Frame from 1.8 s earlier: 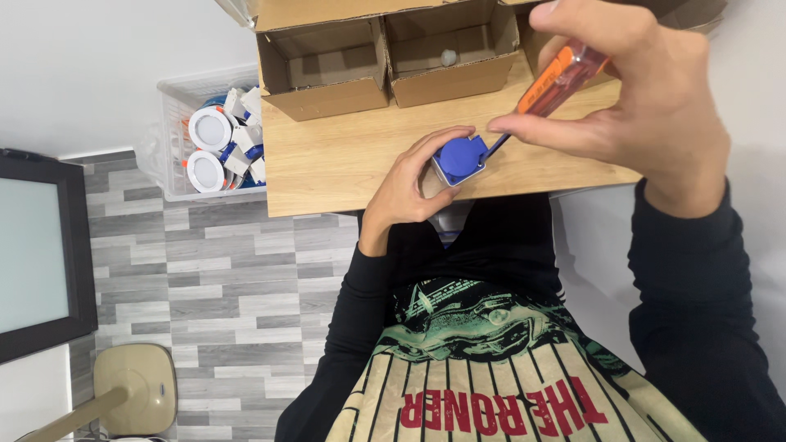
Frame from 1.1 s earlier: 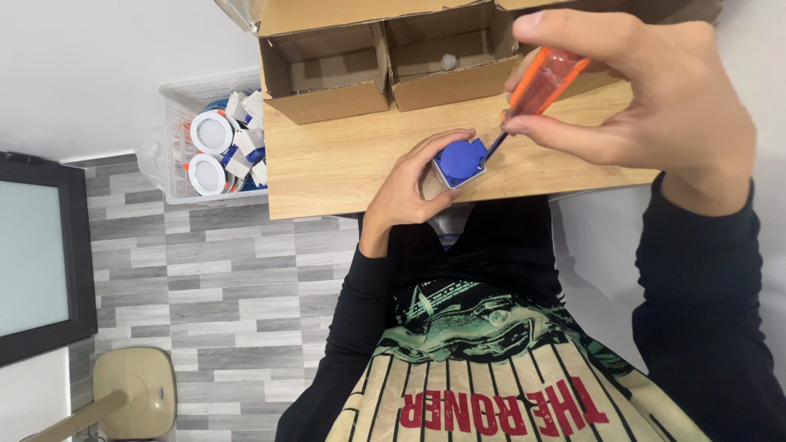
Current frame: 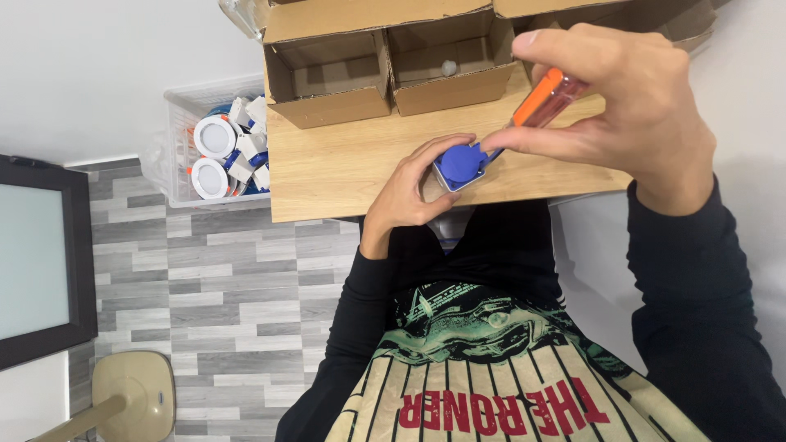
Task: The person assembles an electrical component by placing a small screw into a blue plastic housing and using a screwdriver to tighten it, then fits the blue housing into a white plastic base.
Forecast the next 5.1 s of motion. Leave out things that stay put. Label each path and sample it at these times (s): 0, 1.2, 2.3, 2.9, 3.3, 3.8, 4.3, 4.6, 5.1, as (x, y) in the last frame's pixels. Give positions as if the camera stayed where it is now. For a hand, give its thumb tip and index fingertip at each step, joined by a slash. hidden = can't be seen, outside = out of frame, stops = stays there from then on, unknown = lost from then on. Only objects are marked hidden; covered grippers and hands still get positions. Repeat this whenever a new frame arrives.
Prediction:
orange-handled screwdriver: (538, 107) (536, 105) (530, 108) (526, 90) (524, 97) (555, 80) (489, 8) (429, 21) (389, 64)
blue and white socket housing: (461, 166) (460, 166) (461, 167) (460, 169) (458, 172) (455, 173) (455, 155) (451, 144) (440, 133)
left hand: (453, 196)/(470, 139) (457, 195)/(470, 140) (460, 193)/(470, 140) (475, 205)/(464, 147) (477, 205)/(461, 152) (475, 203)/(458, 150) (476, 199)/(459, 135) (473, 188)/(457, 130) (460, 164)/(452, 122)
right hand: (484, 142)/(522, 45) (541, 132)/(524, 36) (526, 125)/(527, 53) (498, 111)/(533, 30) (500, 103)/(535, 33) (579, 53)/outside (540, 3)/outside (471, 20)/outside (416, 72)/(442, 54)

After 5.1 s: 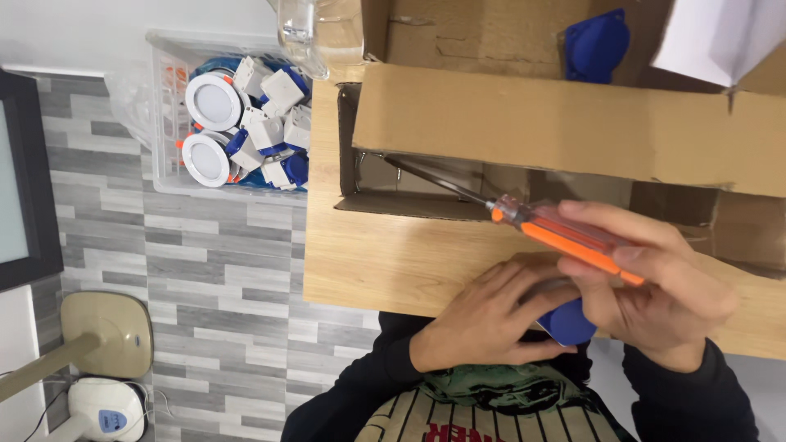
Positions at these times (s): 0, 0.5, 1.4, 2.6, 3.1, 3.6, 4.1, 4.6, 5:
orange-handled screwdriver: (528, 221) (513, 201) (690, 345) (679, 373) (732, 400) (755, 417) (746, 405) (755, 402) outside
blue and white socket housing: (567, 319) (568, 324) (591, 362) (591, 362) (591, 362) (571, 354) (560, 347) (568, 352) (577, 358)
small metal screw: (381, 156) (381, 156) (483, 277) (491, 325) (521, 368) (554, 352) (558, 346) (569, 336) (608, 380)
left hand: (575, 349)/(576, 287) (575, 355)/(575, 288) (502, 348)/(502, 303) (514, 366)/(515, 367) outside/(567, 412) (546, 370)/(597, 333) (559, 365)/(578, 312) (576, 372)/(585, 321) (586, 382)/(594, 326)
right hand: (574, 260)/(629, 263) (550, 238)/(558, 223) outside (777, 402)/outside outside outside outside outside outside

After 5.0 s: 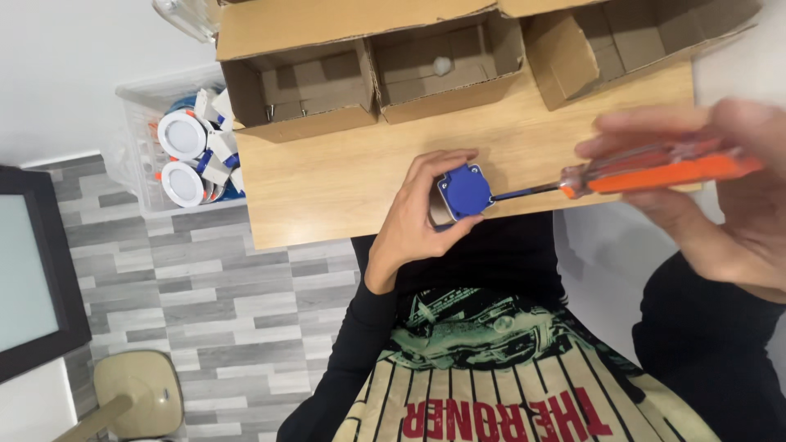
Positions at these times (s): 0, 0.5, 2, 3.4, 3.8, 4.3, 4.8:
orange-handled screwdriver: (626, 174) (614, 173) (609, 174) (599, 158) (603, 168) (601, 159) (596, 190)
small metal screw: (490, 200) (493, 202) (498, 207) (497, 203) (503, 210) (499, 204) (506, 209)
right hand: (634, 186)/(662, 116) (548, 193)/(645, 101) (618, 195)/(623, 122) (533, 191)/(613, 90) (607, 190)/(612, 105) (527, 181)/(604, 90) (608, 197)/(583, 154)

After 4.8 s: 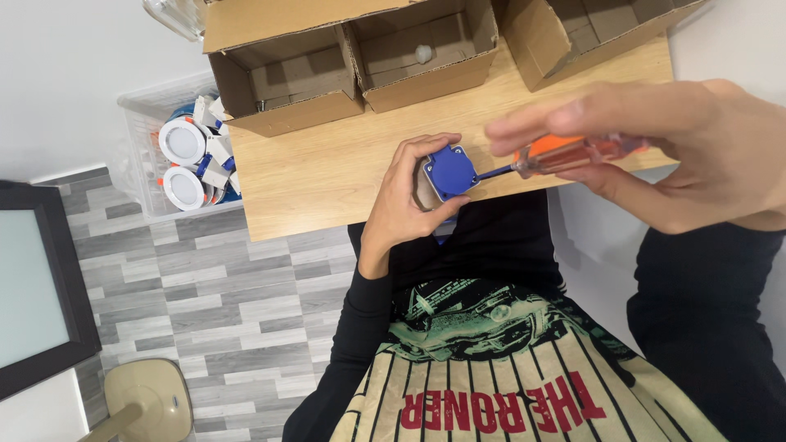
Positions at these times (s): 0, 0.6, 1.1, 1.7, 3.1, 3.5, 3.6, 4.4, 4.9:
orange-handled screwdriver: (559, 155) (546, 143) (544, 124) (544, 121) (517, 138) (545, 87) (576, 83) outside (364, 66)
blue and white socket housing: (450, 172) (450, 174) (449, 172) (450, 171) (447, 172) (434, 154) (435, 149) (436, 158) (436, 158)
small metal screw: (475, 179) (477, 179) (478, 180) (483, 188) (493, 228) (456, 154) (455, 147) hidden hidden
left hand: (470, 200)/(447, 145) (471, 201)/(449, 144) (470, 200)/(446, 146) (470, 194)/(447, 143) (469, 186)/(437, 142) (453, 167)/(423, 127) (453, 162)/(419, 119) (547, 269)/(548, 269) (529, 271)/(538, 273)
right hand: (575, 164)/(539, 116) (507, 185)/(542, 86) (506, 149)/(535, 75) (535, 144)/(525, 62) (474, 168)/(515, 81) (507, 107)/(534, 91) (605, 52)/(602, 49) outside (402, 54)/(365, 60)

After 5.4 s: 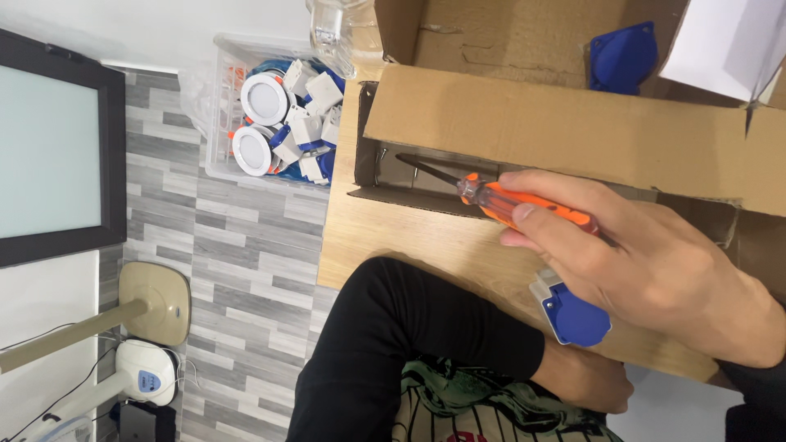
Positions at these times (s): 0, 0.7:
orange-handled screwdriver: (504, 203) (547, 191)
small metal screw: (415, 173) (412, 154)
right hand: (535, 217)/(503, 190) (596, 222)/(583, 194)

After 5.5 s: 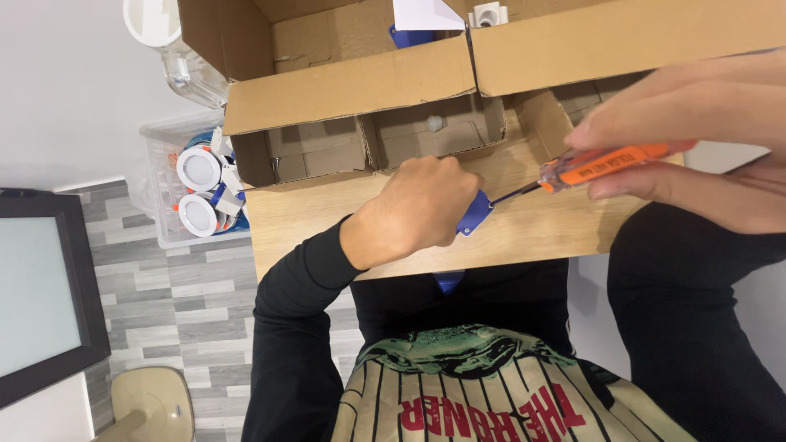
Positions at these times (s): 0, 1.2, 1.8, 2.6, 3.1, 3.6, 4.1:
orange-handled screwdriver: (587, 169) (545, 146) (558, 140) (557, 171) (547, 165) (552, 190) (539, 185)
small metal screw: (493, 205) (488, 189) stops
left hand: (434, 215)/(453, 204) (471, 251)/(492, 198) stops
right hand: (598, 190)/(571, 139) (573, 157)/(514, 108) (528, 197)/(524, 104) (554, 206)/(506, 143) (535, 228)/(517, 146) (558, 215)/(508, 171) (517, 233)/(519, 167)

